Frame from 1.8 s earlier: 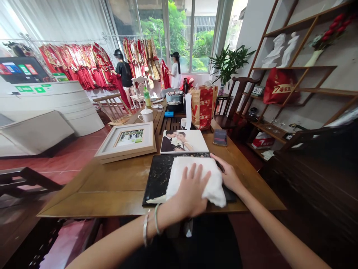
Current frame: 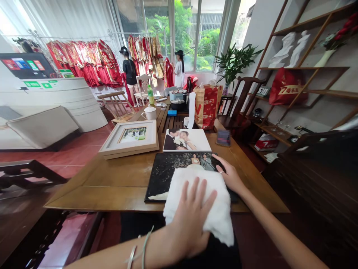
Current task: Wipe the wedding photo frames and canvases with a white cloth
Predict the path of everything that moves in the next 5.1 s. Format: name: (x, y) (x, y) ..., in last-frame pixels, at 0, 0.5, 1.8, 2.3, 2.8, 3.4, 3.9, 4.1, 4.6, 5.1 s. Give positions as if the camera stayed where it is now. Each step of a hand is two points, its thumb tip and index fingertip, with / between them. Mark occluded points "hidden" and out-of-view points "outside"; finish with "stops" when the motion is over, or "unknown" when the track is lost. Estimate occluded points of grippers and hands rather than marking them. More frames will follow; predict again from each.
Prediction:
white cloth: (199, 200) (178, 158) (181, 203) (174, 162) (174, 185) (165, 192) (164, 162) (164, 162) (164, 192) (164, 162)
left hand: (213, 231)/(215, 191) (189, 168)/(189, 151) (197, 234)/(201, 193) (183, 176)/(187, 157) (180, 205)/(191, 177) (169, 209)/(181, 178) (170, 175)/(176, 158) (169, 175)/(175, 157) (162, 215)/(180, 183) (167, 173)/(172, 161)
right hand: (217, 166)/(212, 155) (217, 165)/(212, 154) (217, 166)/(212, 155) (217, 165)/(212, 154) (215, 167)/(207, 161) stops

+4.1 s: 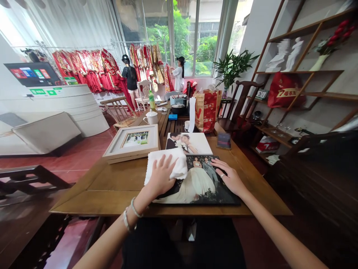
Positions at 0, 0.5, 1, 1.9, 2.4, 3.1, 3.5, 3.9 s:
white cloth: (166, 165) (167, 195) (166, 165) (167, 169) (173, 186) (175, 200) (168, 161) (181, 197)
left hand: (171, 178)/(177, 161) (166, 219)/(182, 187) (169, 177)/(174, 164) (174, 180)/(177, 164) (178, 206)/(187, 183) (177, 222)/(189, 192) (177, 169)/(177, 158) (185, 222)/(195, 190)

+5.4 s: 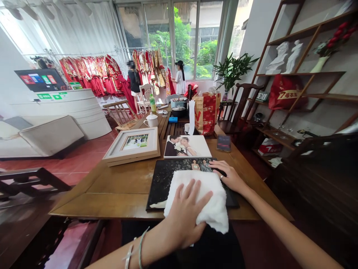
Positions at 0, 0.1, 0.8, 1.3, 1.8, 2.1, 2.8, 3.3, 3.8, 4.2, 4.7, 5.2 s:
white cloth: (197, 197) (196, 190) (206, 200) (199, 168) (202, 190) (187, 164) (189, 176) (193, 199) (181, 167) (179, 204) (170, 166) (167, 195)
left hand: (207, 223)/(212, 193) (204, 212)/(210, 187) (220, 226)/(220, 193) (211, 180)/(209, 162) (217, 212)/(213, 183) (197, 176)/(195, 158) (197, 191)/(201, 171) (207, 226)/(206, 191) (190, 180)/(191, 163) (183, 231)/(195, 197) (177, 177)/(180, 163) (165, 216)/(181, 191)
right hand: (214, 171)/(208, 168) (215, 171)/(208, 167) (218, 168)/(210, 164) (223, 163)/(214, 159) (220, 164)/(211, 163) (216, 169)/(210, 165) stops

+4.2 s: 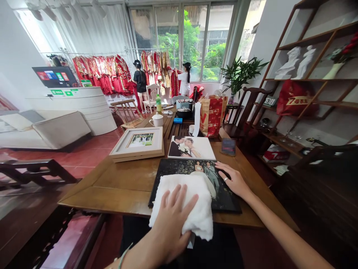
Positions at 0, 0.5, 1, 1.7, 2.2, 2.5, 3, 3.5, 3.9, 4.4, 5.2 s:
white cloth: (182, 204) (174, 166) (170, 194) (165, 197) (166, 164) (163, 180) (169, 165) (176, 212) (178, 161) (187, 202) (200, 204)
left hand: (184, 231)/(198, 198) (181, 178)/(184, 163) (167, 215)/(184, 191) (165, 218)/(180, 191) (172, 173)/(175, 159) (165, 196)/(174, 175) (173, 177)/(178, 161) (174, 244)/(192, 202) (185, 172)/(188, 158) (199, 231)/(204, 195) (213, 235)/(214, 197)

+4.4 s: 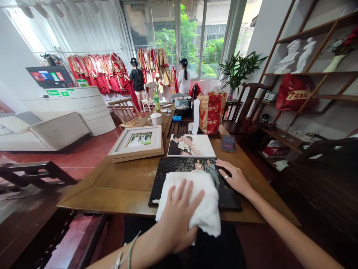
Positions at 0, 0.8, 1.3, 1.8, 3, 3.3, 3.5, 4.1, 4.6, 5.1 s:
white cloth: (188, 200) (201, 202) (200, 172) (206, 183) (188, 175) (206, 212) (198, 178) (216, 211) (195, 169) (193, 189)
left hand: (200, 229)/(204, 193) (215, 233)/(215, 195) (211, 188)/(210, 166) (219, 201)/(218, 177) (196, 189)/(196, 167) (219, 249)/(221, 206) (210, 195)/(210, 173) (235, 243)/(228, 201) (206, 184)/(206, 164) (203, 211)/(207, 184)

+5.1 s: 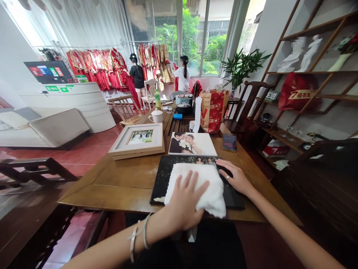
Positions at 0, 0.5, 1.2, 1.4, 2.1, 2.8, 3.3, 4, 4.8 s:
white cloth: (195, 188) (190, 191) (188, 171) (189, 195) (176, 165) (178, 193) (171, 177) (171, 173) (196, 185)
left hand: (205, 209)/(209, 182) (200, 216)/(204, 185) (195, 187)/(200, 167) (191, 220)/(205, 189) (178, 179)/(187, 164) (176, 214)/(193, 187) (172, 192)/(183, 173) (173, 187)/(182, 171) (206, 207)/(209, 180)

